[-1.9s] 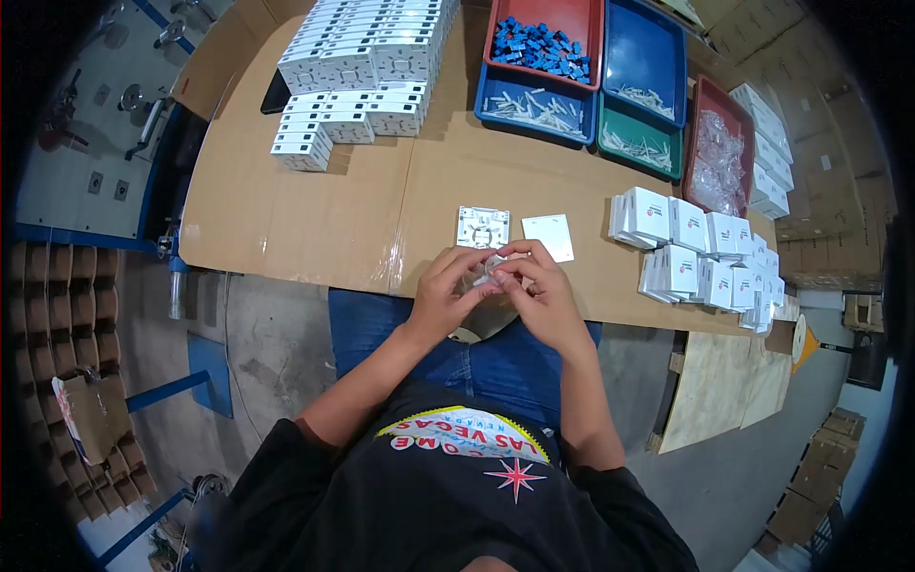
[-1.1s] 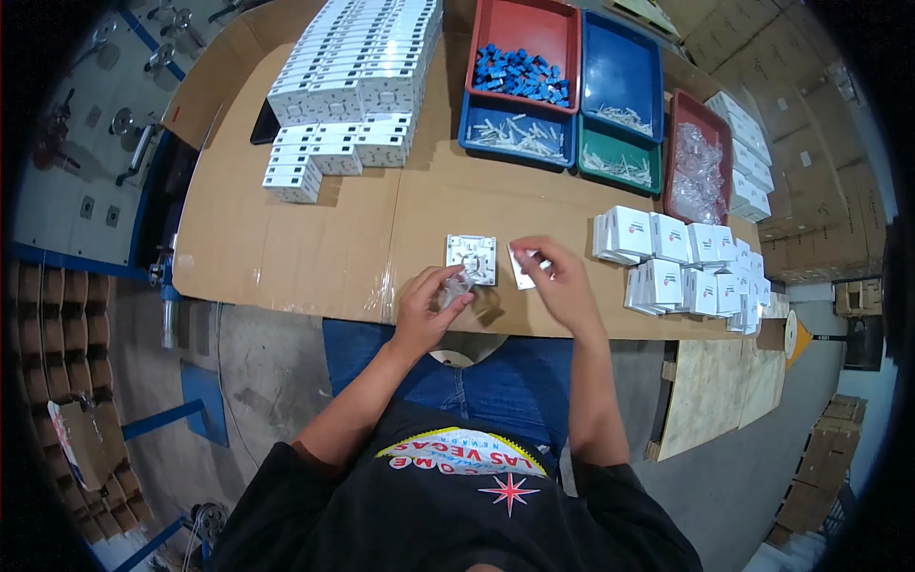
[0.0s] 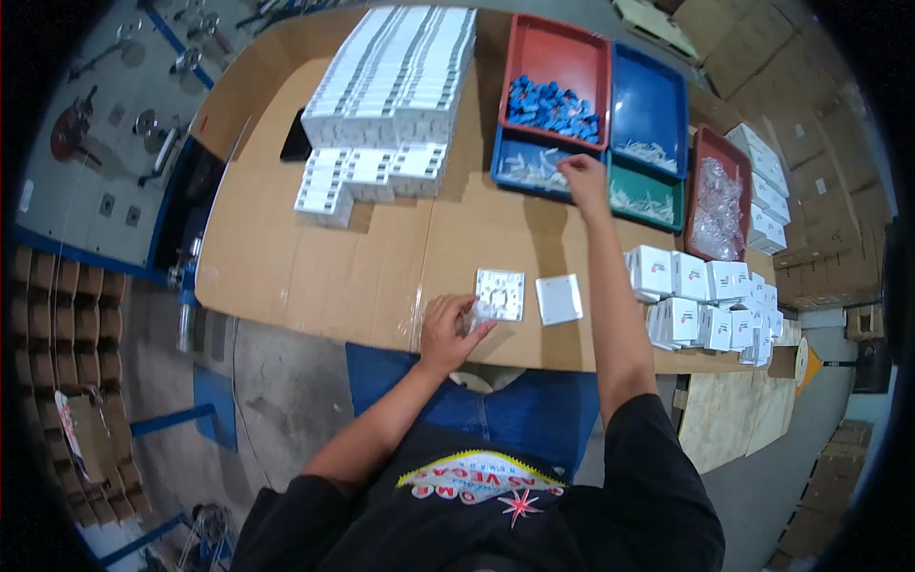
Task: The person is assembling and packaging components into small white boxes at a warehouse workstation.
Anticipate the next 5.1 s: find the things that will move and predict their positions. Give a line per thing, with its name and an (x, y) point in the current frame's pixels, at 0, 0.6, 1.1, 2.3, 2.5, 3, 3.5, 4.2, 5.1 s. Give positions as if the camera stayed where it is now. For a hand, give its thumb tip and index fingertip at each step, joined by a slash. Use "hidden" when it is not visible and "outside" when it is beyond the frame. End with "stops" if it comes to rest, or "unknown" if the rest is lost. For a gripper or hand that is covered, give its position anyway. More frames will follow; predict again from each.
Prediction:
small clear plastic bag: (476, 316) (481, 316) (485, 309) (466, 321) (463, 320) (466, 320) (476, 308) (474, 315) (490, 303)
thin translucent sleeve: (558, 169) (486, 301) (490, 295) hidden hidden hidden hidden hidden hidden
small white plastic piece: hidden hidden hidden hidden (648, 148) (670, 150) (561, 262) (480, 299) hidden
left hand: (484, 321)/(467, 300) (490, 324)/(478, 299) (491, 323)/(479, 298) (477, 326)/(466, 306) (474, 326)/(464, 306) (475, 324)/(464, 305) (486, 317)/(472, 293) (485, 323)/(478, 295) (449, 295)/(468, 286)
right hand: (549, 163)/(552, 162) (492, 306)/(492, 299) (498, 300)/(496, 297) (647, 152)/(648, 150) (653, 145)/(653, 144) (677, 145)/(671, 146) (569, 263)/(559, 259) (485, 305)/(482, 302) (513, 308)/(504, 302)

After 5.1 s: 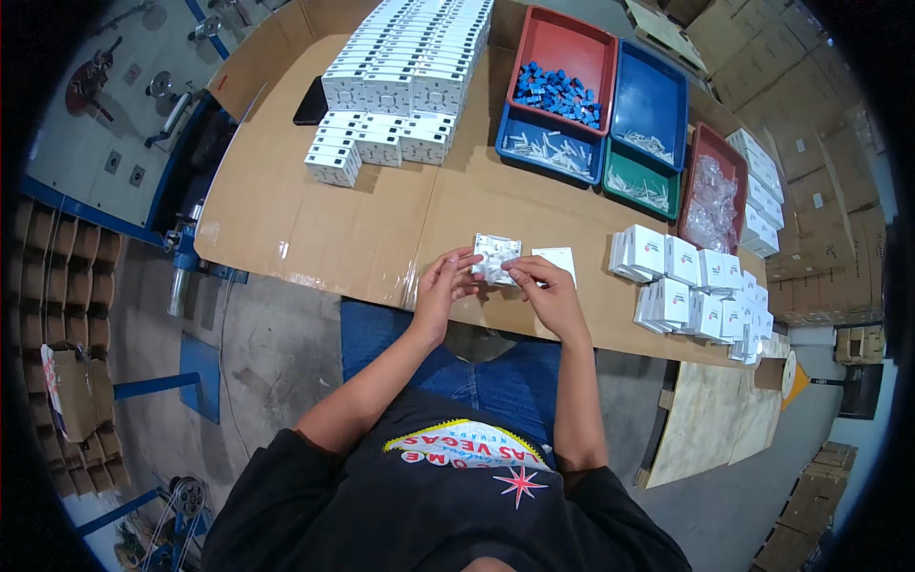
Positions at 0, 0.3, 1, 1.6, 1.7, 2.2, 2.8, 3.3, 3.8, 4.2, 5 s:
thin white plastic stick: hidden hidden hidden hidden hidden (653, 187) (553, 254) (513, 270) (513, 272) hidden hidden
left hand: (452, 256)/(470, 252) (475, 268)/(469, 242) (497, 291)/(501, 258) (489, 292)/(487, 257) (492, 295)/(489, 259) (495, 291)/(478, 261) (504, 287)/(499, 258) (503, 288)/(504, 266) (499, 284)/(501, 265) (491, 277)/(496, 260) (502, 287)/(499, 255)
right hand: (513, 273)/(504, 268) (512, 271)/(504, 266) (507, 281)/(502, 275) (643, 190)/(645, 189) (644, 189)/(649, 189) (653, 183)/(660, 187) (556, 255)/(552, 248) (518, 272)/(521, 268) (518, 273)/(522, 271) (509, 282)/(509, 279) (510, 281)/(509, 276)

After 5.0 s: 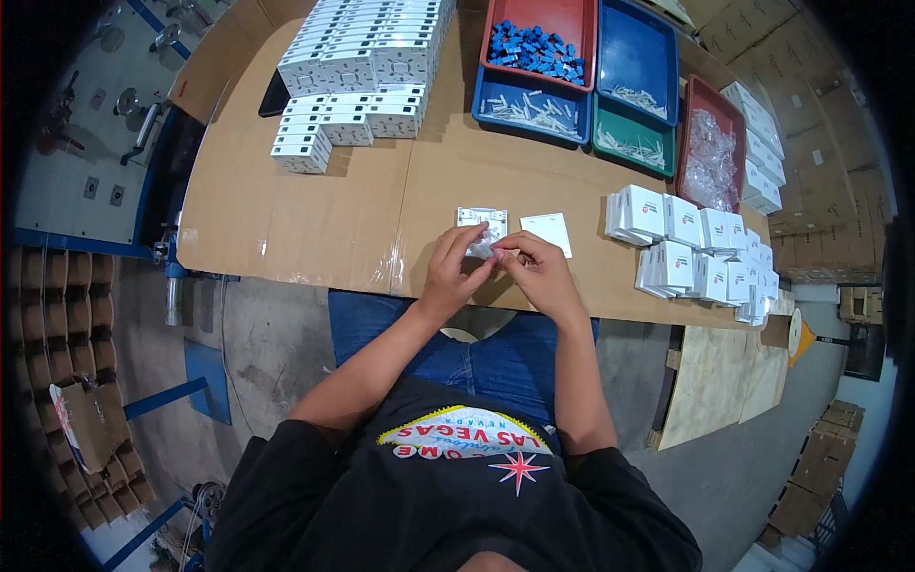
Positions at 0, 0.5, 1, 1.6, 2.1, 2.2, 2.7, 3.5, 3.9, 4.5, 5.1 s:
small clear plastic bag: (485, 246) (482, 254) (475, 259) (472, 262) (483, 252) (486, 251) (490, 257) (488, 258) (488, 275) (469, 259) (479, 258)
small white plastic piece: hidden hidden hidden (641, 88) (630, 157) (584, 205) (505, 252) hidden hidden hidden hidden
left hand: (491, 260)/(484, 227) (489, 267)/(485, 235) (483, 271)/(477, 241) (481, 272)/(477, 241) (490, 264)/(480, 234) (495, 262)/(486, 231) (497, 272)/(492, 235) (492, 274)/(494, 236) (487, 264)/(491, 257) (462, 247)/(468, 242) (469, 258)/(475, 248)
right hand: (498, 254)/(497, 248) (570, 196)/(567, 194) (647, 109)/(642, 107) (638, 91)/(637, 84) (627, 158)/(626, 156) (593, 204)/(593, 199) (511, 259)/(513, 253) (500, 267)/(501, 263) (505, 272)/(502, 268) (518, 259)/(515, 243) (497, 259)/(496, 247)

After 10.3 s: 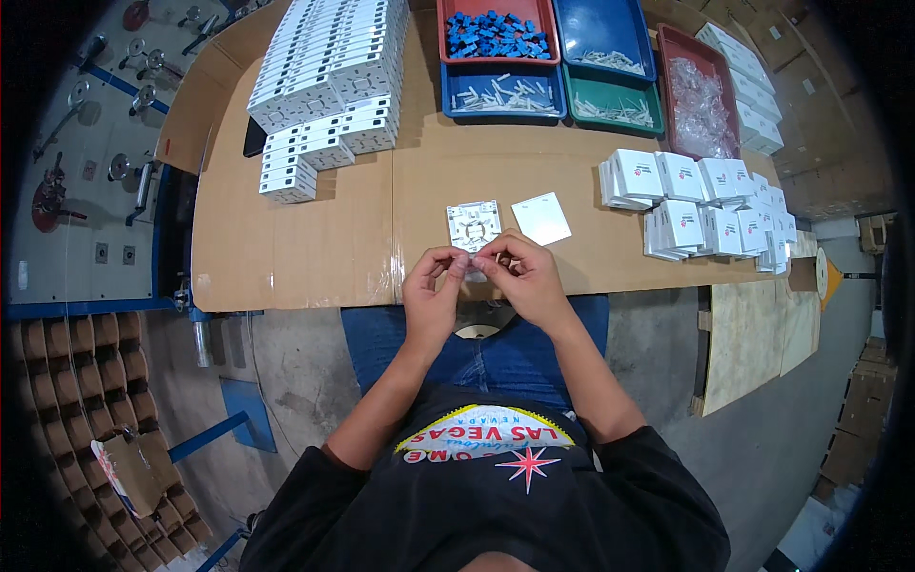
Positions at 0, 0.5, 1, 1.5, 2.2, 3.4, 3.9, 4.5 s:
small clear plastic bag: (473, 267) (473, 271) (468, 269) (419, 257) (469, 253) (473, 266) (474, 268) (472, 231)
left hand: (463, 260)/(462, 255) (465, 258)/(467, 259) (453, 251)/(460, 251) (403, 241)/(417, 241) (452, 251)/(453, 236) (461, 271)/(462, 256) (470, 281)/(468, 259) (464, 237)/(463, 222)
right hand: (479, 263)/(480, 258) (480, 263)/(482, 262) (485, 260)/(484, 262) (525, 242)/(520, 251) (479, 257)/(471, 244) (493, 266)/(485, 255) (493, 268)/(487, 260) (488, 234)/(485, 226)

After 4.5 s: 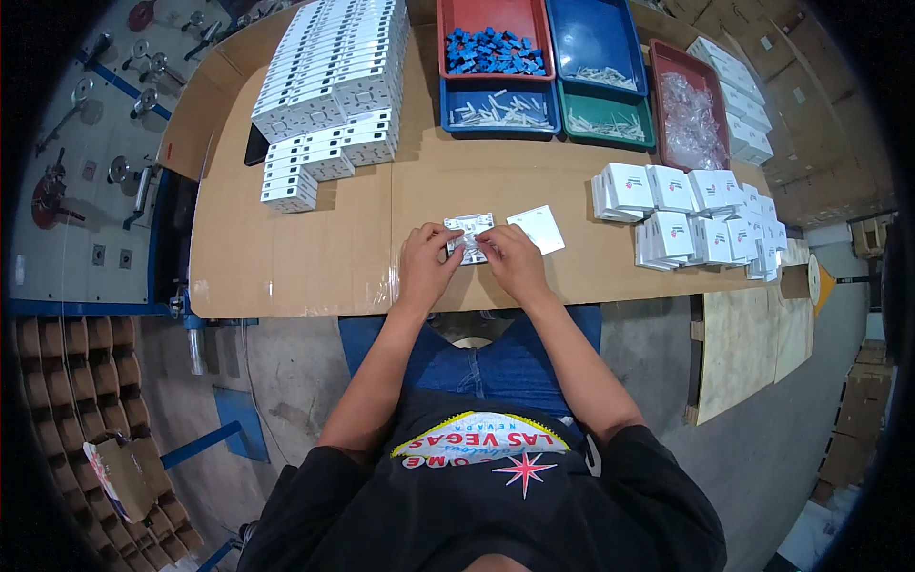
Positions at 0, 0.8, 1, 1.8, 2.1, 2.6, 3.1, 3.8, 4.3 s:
blue fiber connector: hidden hidden hidden hidden hidden hidden hidden (511, 69) (529, 109)
left hand: (461, 248)/(460, 233) (458, 249)/(457, 242) (458, 247)/(457, 241) (458, 281)/(460, 260) (459, 284)/(461, 261) (474, 268)/(455, 210) (480, 265)/(451, 209) stops
right hand: (484, 245)/(481, 238) (486, 252)/(483, 246) (490, 255)/(488, 249) (489, 281)/(495, 266) (493, 282)/(497, 268) (503, 262)/(506, 246) (503, 98)/(507, 89) (514, 72)/(514, 67) (547, 121)/(531, 103)

